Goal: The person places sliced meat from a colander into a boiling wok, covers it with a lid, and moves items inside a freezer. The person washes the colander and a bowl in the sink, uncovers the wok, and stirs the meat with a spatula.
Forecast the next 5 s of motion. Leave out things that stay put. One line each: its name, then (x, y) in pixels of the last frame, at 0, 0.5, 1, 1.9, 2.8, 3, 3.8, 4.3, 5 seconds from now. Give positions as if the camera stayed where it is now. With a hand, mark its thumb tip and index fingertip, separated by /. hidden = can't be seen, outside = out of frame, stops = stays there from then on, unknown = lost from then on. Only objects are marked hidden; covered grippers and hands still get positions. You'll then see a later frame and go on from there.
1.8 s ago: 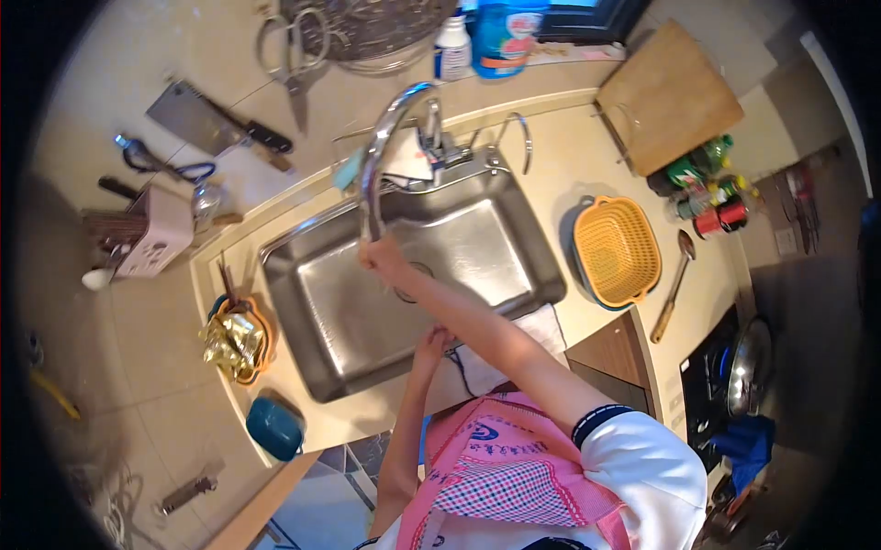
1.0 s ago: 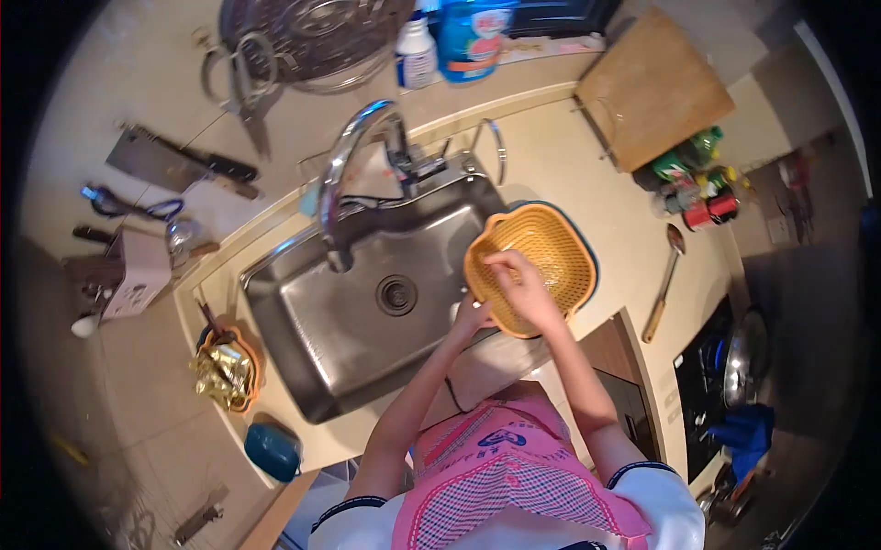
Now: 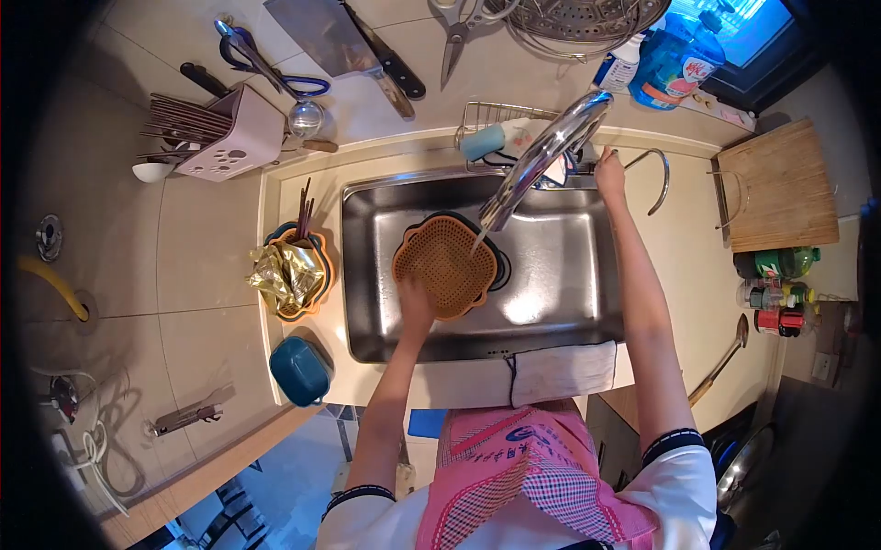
orange plastic colander: (445, 267) (441, 264) (436, 271) (479, 282) (458, 259) (455, 271) stops
large teal plastic basin: (450, 217) (450, 217) (450, 217) (450, 217) (450, 217) (450, 217) (451, 323) (451, 330) (381, 275)
left hand: (430, 292)/(421, 279) (455, 315)/(455, 311) (404, 278)/(401, 278) (436, 274)/(447, 269) (458, 310)/(458, 303) (460, 322)/(451, 301) (445, 283)/(446, 280) (445, 296)/(445, 290) (412, 321)/(398, 313)
right hand: (605, 145)/(603, 160) (606, 169)/(597, 181) (633, 291)/(618, 288) (645, 336)/(628, 330) (638, 335)/(620, 331) (648, 333)/(631, 329) outside (733, 1)/(729, 25) (455, 236)/(446, 239)

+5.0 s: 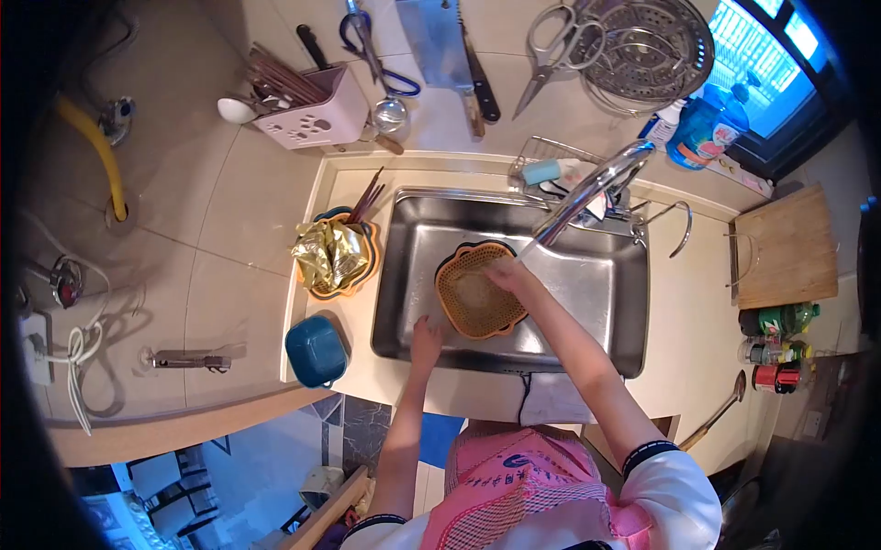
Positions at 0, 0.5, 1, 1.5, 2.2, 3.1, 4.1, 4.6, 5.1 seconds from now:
orange plastic colander: (482, 290) (478, 290) (485, 291) (484, 289) (490, 296) (475, 297) (422, 239) (431, 239) (462, 268)
large teal plastic basin: (449, 263) (449, 263) (449, 263) (449, 263) (449, 263) (449, 263) (485, 285) (484, 283) (511, 288)
left hand: (438, 326)/(426, 317) (426, 341)/(425, 334) (427, 337)/(423, 330) (424, 338)/(422, 331) (426, 341)/(425, 335) (445, 317)/(440, 318) (387, 284)/(385, 268) (396, 282)/(396, 269) (427, 292)/(426, 284)
right hand: (493, 257)/(484, 258) (498, 253)/(494, 258) (472, 310)/(466, 295) (474, 303)/(466, 289) (481, 310)/(478, 300) (542, 297)/(541, 293) (464, 308)/(460, 290) (479, 316)/(471, 301) (498, 306)/(494, 304)

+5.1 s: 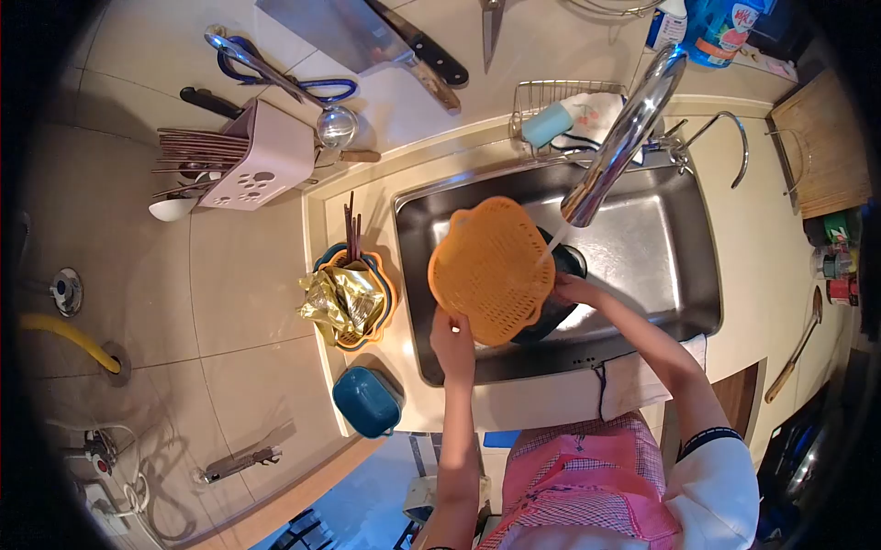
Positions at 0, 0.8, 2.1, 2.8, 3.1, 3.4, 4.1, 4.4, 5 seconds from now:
orange plastic colander: (491, 269) (525, 286) (510, 264) (543, 267) (538, 278) (535, 278) (532, 270) (527, 249) (554, 277)
large teal plastic basin: (555, 286) (573, 256) (558, 235) (617, 217) (605, 232) (615, 245) (606, 263) (660, 270) (660, 270)
left hand: (458, 314)/(455, 305) (502, 316)/(503, 316) (459, 298)/(446, 256) (522, 304)/(514, 290) (517, 303)/(506, 300) (519, 304)/(490, 299) (515, 305)/(510, 302) (499, 260)/(503, 261) (511, 284)/(520, 278)
right hand: (547, 291)/(543, 288) (678, 134)/(685, 121) (684, 209)/(692, 190) (668, 132)/(667, 129) (640, 213)/(640, 208) (584, 284)/(592, 266) (594, 271)/(586, 272) (588, 286)/(577, 286) (600, 306)/(589, 305)

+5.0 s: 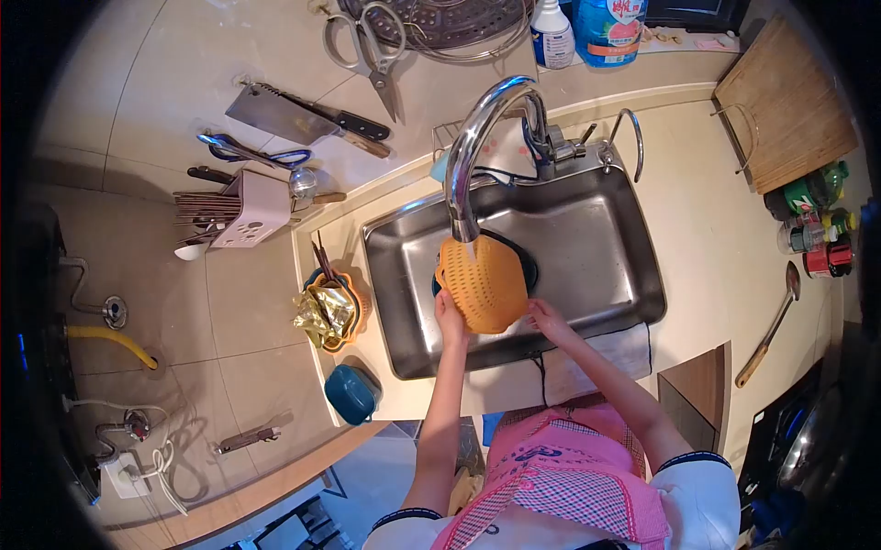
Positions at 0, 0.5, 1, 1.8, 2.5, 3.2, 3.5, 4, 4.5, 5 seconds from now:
orange plastic colander: (482, 282) (425, 309) (398, 321) (403, 322) (406, 328) (400, 328) (400, 325) (402, 329) (401, 327) (406, 312)
large teal plastic basin: (520, 268) (520, 268) (467, 261) (462, 277) (452, 274) (456, 285) (463, 287) (466, 296) (478, 298) (490, 287)
left hand: (445, 290)/(454, 284) (393, 336)/(401, 327) (376, 361)/(384, 354) (378, 363)/(385, 354) (384, 368)/(390, 359) (378, 367)/(386, 358) (379, 365)/(386, 355) (382, 368)/(388, 358) (385, 363)/(394, 356) (411, 338)/(408, 334)
right hand: (530, 303)/(524, 304) (498, 272)/(496, 273) (477, 292)/(466, 276) (477, 293)/(462, 282) (454, 294)/(444, 280) (489, 315)/(488, 298) (485, 332)/(481, 323) (484, 316)/(473, 304) (505, 321)/(501, 311) (513, 297)/(514, 271)

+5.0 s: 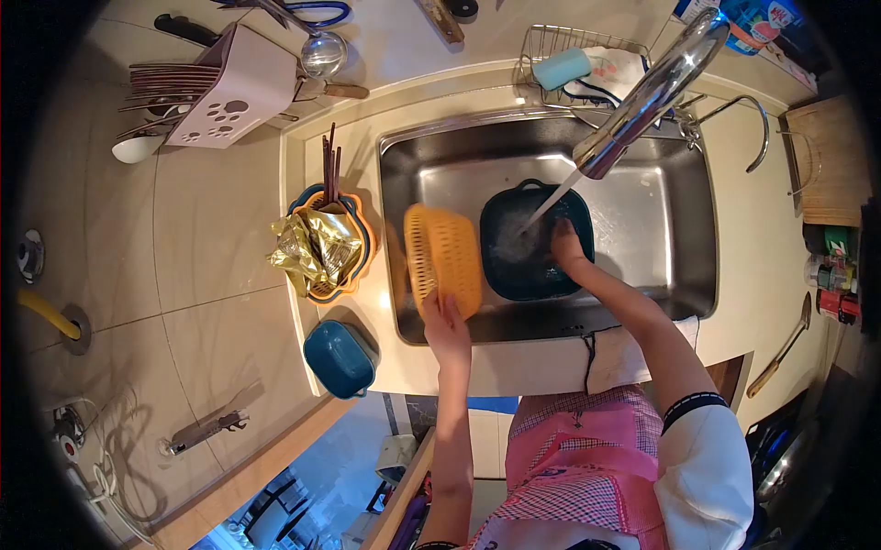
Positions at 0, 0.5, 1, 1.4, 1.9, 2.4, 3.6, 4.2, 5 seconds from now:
orange plastic colander: (443, 261) (457, 202) (455, 204) (457, 198) (457, 198) (458, 201) (533, 262) (566, 246) (559, 231)
large teal plastic basin: (535, 242) (557, 243) (556, 247) (554, 239) (551, 239) (550, 238) (636, 217) (636, 217) (690, 273)
left hand: (447, 298)/(440, 292) (488, 258)/(478, 231) (496, 245)/(484, 244) (498, 244)/(490, 230) (498, 247)/(492, 231) (500, 247)/(493, 231) (584, 292)/(578, 282) (607, 285)/(600, 270) (575, 263)/(564, 252)
right hand: (547, 257)/(552, 226) (542, 248)/(543, 221) (555, 243)/(552, 224) (547, 243)/(544, 222) (536, 258)/(528, 237) (521, 245)/(530, 221) (679, 157)/(691, 127) (683, 133)/(701, 96) (706, 248)/(696, 240)

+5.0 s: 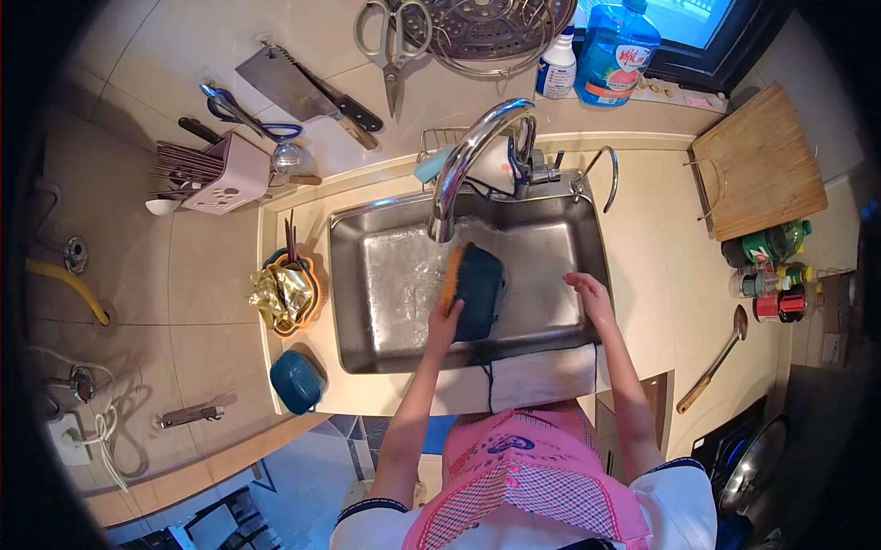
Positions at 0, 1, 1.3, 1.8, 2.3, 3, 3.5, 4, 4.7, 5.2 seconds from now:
orange plastic colander: (452, 282) (443, 357) (400, 327) (414, 311) (419, 313) (419, 308) (394, 327) (441, 330) (463, 327) (456, 364)
large teal plastic basin: (475, 291) (413, 344) (425, 334) (494, 310) (502, 291) (490, 294) (411, 360) (355, 370) (416, 357) (410, 404)
left hand: (464, 305)/(458, 297) (379, 334)/(402, 314) (369, 330)/(392, 309) (371, 327)/(385, 319) (376, 321)/(391, 315) (376, 326)/(394, 318) (409, 322)/(417, 306) (474, 365)/(475, 357) (393, 356)/(392, 347) (392, 354)/(395, 347)
right hand: (578, 282)/(569, 277) (501, 300)/(491, 305) (518, 297)/(506, 291) (559, 300)/(550, 293) (555, 296)/(548, 289) (538, 299)/(527, 289) (501, 317)/(498, 324) (477, 334)/(486, 323) (500, 312)/(474, 292) (499, 337)/(469, 323)

